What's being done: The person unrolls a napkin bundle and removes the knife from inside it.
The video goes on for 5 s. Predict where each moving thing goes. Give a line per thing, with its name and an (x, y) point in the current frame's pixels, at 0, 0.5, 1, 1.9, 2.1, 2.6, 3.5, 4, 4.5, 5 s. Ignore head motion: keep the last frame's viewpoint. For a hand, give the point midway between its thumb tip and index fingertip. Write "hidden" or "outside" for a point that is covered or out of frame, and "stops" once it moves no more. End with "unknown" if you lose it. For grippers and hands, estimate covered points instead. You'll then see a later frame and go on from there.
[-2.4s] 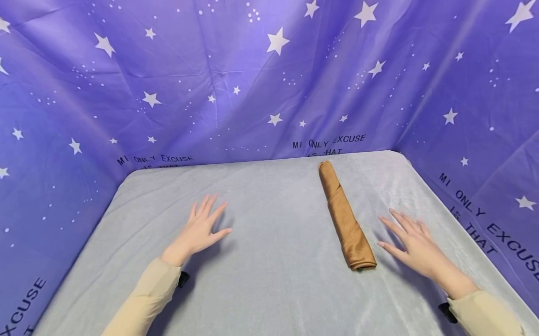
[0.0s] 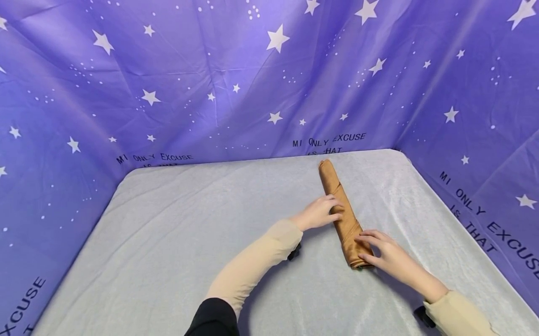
right hand: (362, 248) (359, 248) (355, 250) (353, 253) (353, 254) (357, 253) (374, 239) (388, 232) (400, 234) (408, 239)

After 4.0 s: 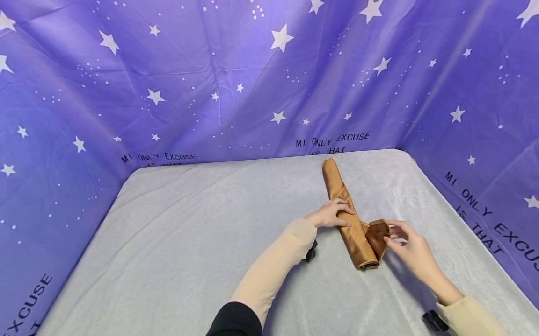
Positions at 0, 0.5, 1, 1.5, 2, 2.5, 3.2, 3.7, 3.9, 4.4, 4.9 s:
right hand: (392, 233) (405, 235) (413, 240) (415, 247) (413, 250) (402, 248) (388, 255) (383, 259) stops

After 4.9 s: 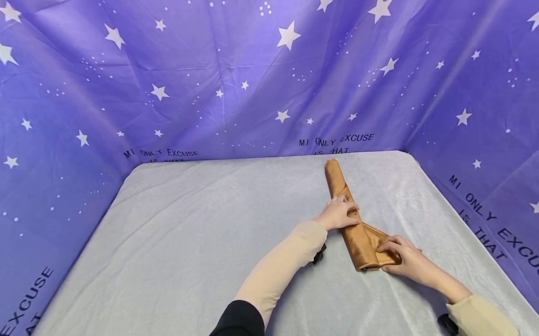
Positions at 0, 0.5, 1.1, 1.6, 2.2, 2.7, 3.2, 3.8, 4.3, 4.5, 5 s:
golden-brown satin napkin: (355, 227) (355, 228) (356, 229) (354, 229) (349, 229) (345, 229) stops
left hand: (366, 216) (368, 217) (364, 218) (361, 217) (350, 214) (336, 215) (328, 218) (326, 219) (335, 213) (338, 212) (342, 213)

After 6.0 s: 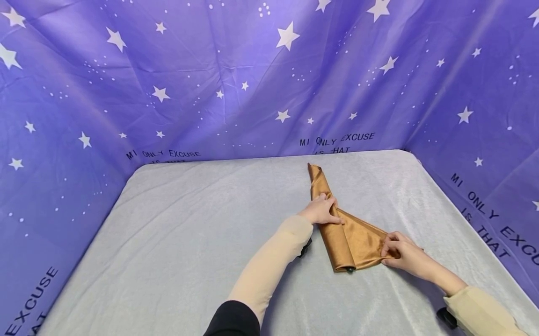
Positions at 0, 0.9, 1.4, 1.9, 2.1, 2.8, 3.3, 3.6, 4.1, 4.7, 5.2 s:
golden-brown satin napkin: (343, 231) (342, 230) (340, 230) (338, 231) (336, 231) stops
left hand: (346, 216) (341, 214) (337, 211) (325, 210) (320, 211) (308, 214) (306, 215) (307, 212) (316, 210) (321, 215) (324, 217)

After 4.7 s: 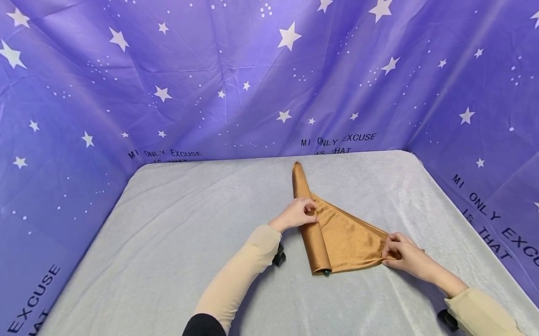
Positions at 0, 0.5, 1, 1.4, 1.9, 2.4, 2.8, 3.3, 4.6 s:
golden-brown satin napkin: (332, 231) (332, 232) (332, 232) (332, 232) (332, 231) (332, 231) (332, 231) (330, 231) (321, 229)
left hand: (322, 215) (325, 218) (325, 219) (323, 220) (322, 219) (320, 218) (320, 216) (313, 213) (286, 212)

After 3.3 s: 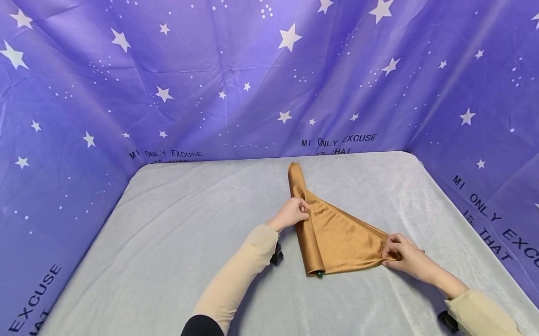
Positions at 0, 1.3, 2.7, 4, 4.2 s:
left hand: (313, 214) (286, 213) (308, 226) (302, 227) (299, 226)

